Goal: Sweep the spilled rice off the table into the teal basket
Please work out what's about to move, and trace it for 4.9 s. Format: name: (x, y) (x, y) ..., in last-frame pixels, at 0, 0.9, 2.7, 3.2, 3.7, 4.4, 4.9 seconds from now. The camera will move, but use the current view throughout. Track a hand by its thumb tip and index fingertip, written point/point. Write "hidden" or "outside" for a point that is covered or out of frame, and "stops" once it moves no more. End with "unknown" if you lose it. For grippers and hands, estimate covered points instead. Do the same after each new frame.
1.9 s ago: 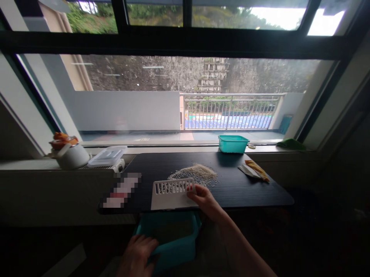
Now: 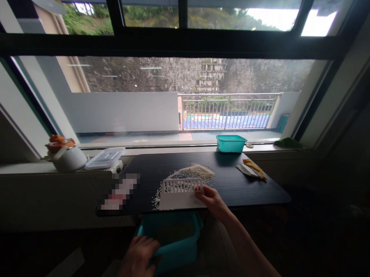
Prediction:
white slotted plastic scraper: (182, 194) (183, 193) (201, 195) (196, 191) (186, 191) (181, 192) (179, 191)
teal plastic basket: (170, 239) (170, 240) (183, 241) (180, 241) (175, 240) (172, 239) (171, 239)
left hand: (156, 257)/(160, 258) (157, 256)/(161, 258) (165, 262)/(172, 261) (163, 260)/(169, 260) (157, 259)/(163, 256) (154, 259)/(162, 255) (154, 259)/(160, 256)
right hand: (197, 193)/(194, 191) (198, 192)/(195, 191) (216, 194)/(214, 192) (210, 191)/(208, 190) (199, 190)/(197, 188) (194, 191)/(193, 190) (191, 189)/(191, 188)

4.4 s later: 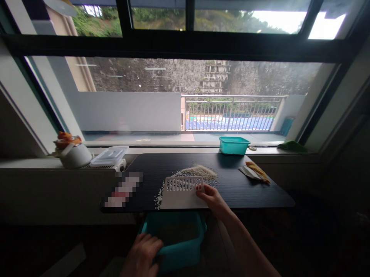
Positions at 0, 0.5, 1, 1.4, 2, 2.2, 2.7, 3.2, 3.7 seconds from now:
white slotted plastic scraper: (184, 192) (182, 190) (179, 190) (178, 190) (178, 191) (179, 188) (177, 190) (178, 190) (177, 182)
right hand: (197, 191)/(195, 190) (194, 189)/(193, 188) (191, 190)/(190, 189) (190, 189)/(189, 188) (189, 189)/(189, 188) (190, 188)/(190, 187) (189, 188)/(188, 188) (190, 189)/(190, 188) (187, 183)/(187, 184)

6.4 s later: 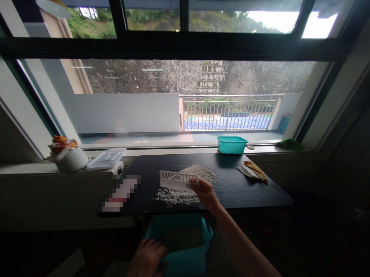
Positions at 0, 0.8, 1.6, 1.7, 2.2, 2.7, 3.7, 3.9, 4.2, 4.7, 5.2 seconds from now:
white slotted plastic scraper: (178, 182) (178, 183) (183, 192) (182, 192) (180, 198) (162, 202) (187, 195) (187, 195) (188, 197) (188, 194) (191, 192)
teal plastic basket: (179, 242) hidden (179, 244) (178, 244) (172, 242) (151, 243) (176, 244) stops
right hand: (192, 185)/(188, 184) (191, 184)/(188, 183) (197, 193)/(193, 192) (197, 193)/(193, 192) (194, 197)/(191, 196) (177, 201)/(174, 200) (201, 195)/(198, 194) (203, 195)/(199, 195) (203, 196)/(200, 196) (203, 195)/(199, 195) (206, 195)/(201, 194)

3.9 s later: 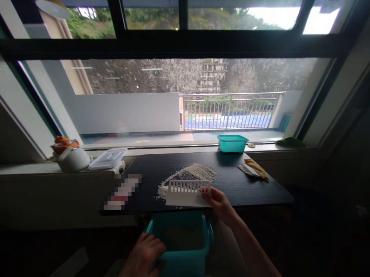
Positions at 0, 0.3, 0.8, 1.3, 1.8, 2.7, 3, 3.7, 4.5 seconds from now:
white slotted plastic scraper: (188, 193) (188, 196) (188, 192) (191, 191) (207, 190) (202, 193) (204, 194) (201, 195) (194, 186)
left hand: (160, 262)/(160, 266) (160, 262)/(160, 266) (160, 261)/(161, 264) (161, 262)/(162, 265) (168, 261)/(166, 266) (167, 264)/(168, 266) (167, 265)/(166, 267) (168, 263)/(167, 266) (163, 261)/(165, 263)
right hand: (203, 194)/(200, 193) (204, 194)/(201, 194) (203, 193)/(200, 193) (206, 193)/(202, 192) (221, 192)/(217, 189) (216, 193)/(213, 192) (219, 195)/(216, 194) (215, 195)/(212, 194) (207, 188)/(203, 186)

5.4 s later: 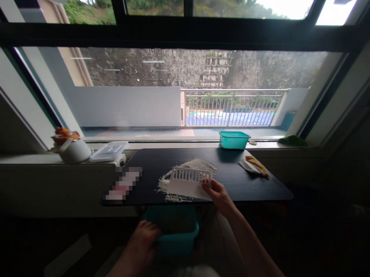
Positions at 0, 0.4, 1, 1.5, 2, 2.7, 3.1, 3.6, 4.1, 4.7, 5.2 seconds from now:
white slotted plastic scraper: (190, 184) (188, 184) (184, 187) (187, 188) (191, 189) (188, 194) (190, 194) (200, 191) (199, 194) (200, 194) (194, 194)
teal plastic basket: (171, 229) (171, 232) (176, 233) (178, 236) (176, 239) (179, 243) stops
left hand: (155, 244)/(158, 247) (153, 242)/(156, 245) (159, 250)/(160, 254) (164, 255)/(160, 259) (167, 262)/(168, 262) (168, 265)/(166, 268) stops
right hand: (202, 184)/(200, 183) (200, 183)/(198, 182) (197, 186)/(194, 185) (201, 190)/(197, 188) (206, 193)/(202, 190) (203, 195)/(199, 192) (205, 196)/(202, 192) (215, 196)/(211, 190) (214, 197)/(210, 191) (216, 197)/(212, 191) (208, 195)/(204, 191)

